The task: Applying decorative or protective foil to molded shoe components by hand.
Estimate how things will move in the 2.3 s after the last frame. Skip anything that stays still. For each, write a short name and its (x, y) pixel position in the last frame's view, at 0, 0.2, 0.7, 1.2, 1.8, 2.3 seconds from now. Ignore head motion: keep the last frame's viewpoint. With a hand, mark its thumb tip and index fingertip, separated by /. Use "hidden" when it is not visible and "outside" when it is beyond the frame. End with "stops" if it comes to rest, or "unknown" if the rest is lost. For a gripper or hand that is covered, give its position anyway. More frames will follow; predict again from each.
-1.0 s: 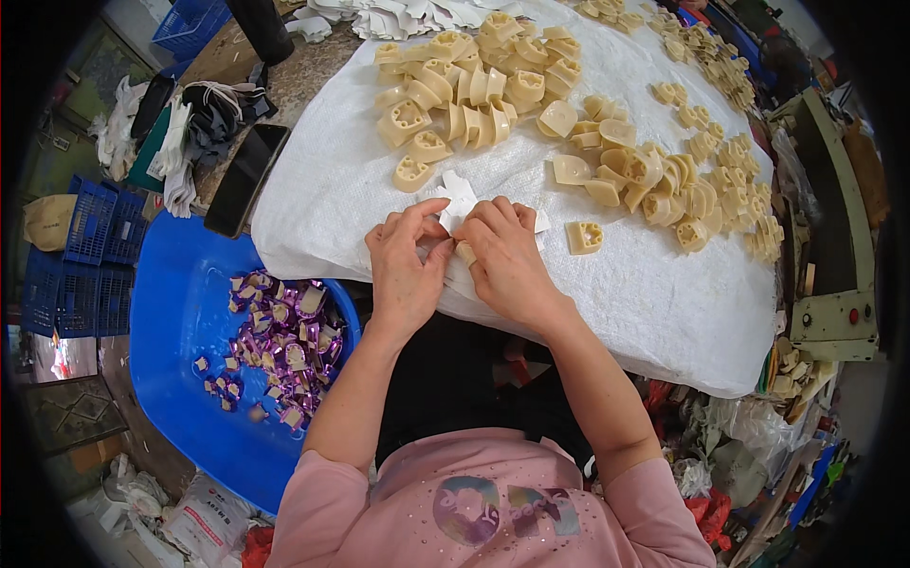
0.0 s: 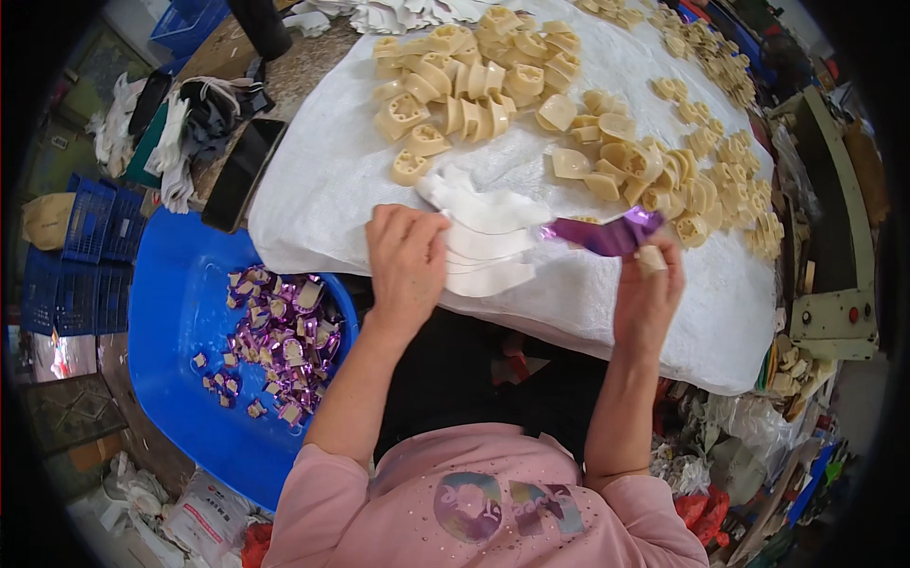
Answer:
curved purple foil strip with white backing: (604, 234) (647, 247) (509, 280) (510, 279) (541, 308) (533, 313)
beige molded shoe heel: (584, 231) (584, 231) (578, 233) (614, 265) (578, 344) (570, 332)
left hand: (432, 235)/(443, 224) (423, 233)/(435, 205) (504, 267)/(521, 252) (499, 270)/(527, 257) (545, 315)/(568, 304) (545, 321)/(567, 299)
right hand: (644, 245)/(642, 243) (647, 277)/(652, 262) (586, 257)/(585, 226) (628, 300)/(634, 258) (573, 339)/(608, 332) (571, 331)/(602, 322)

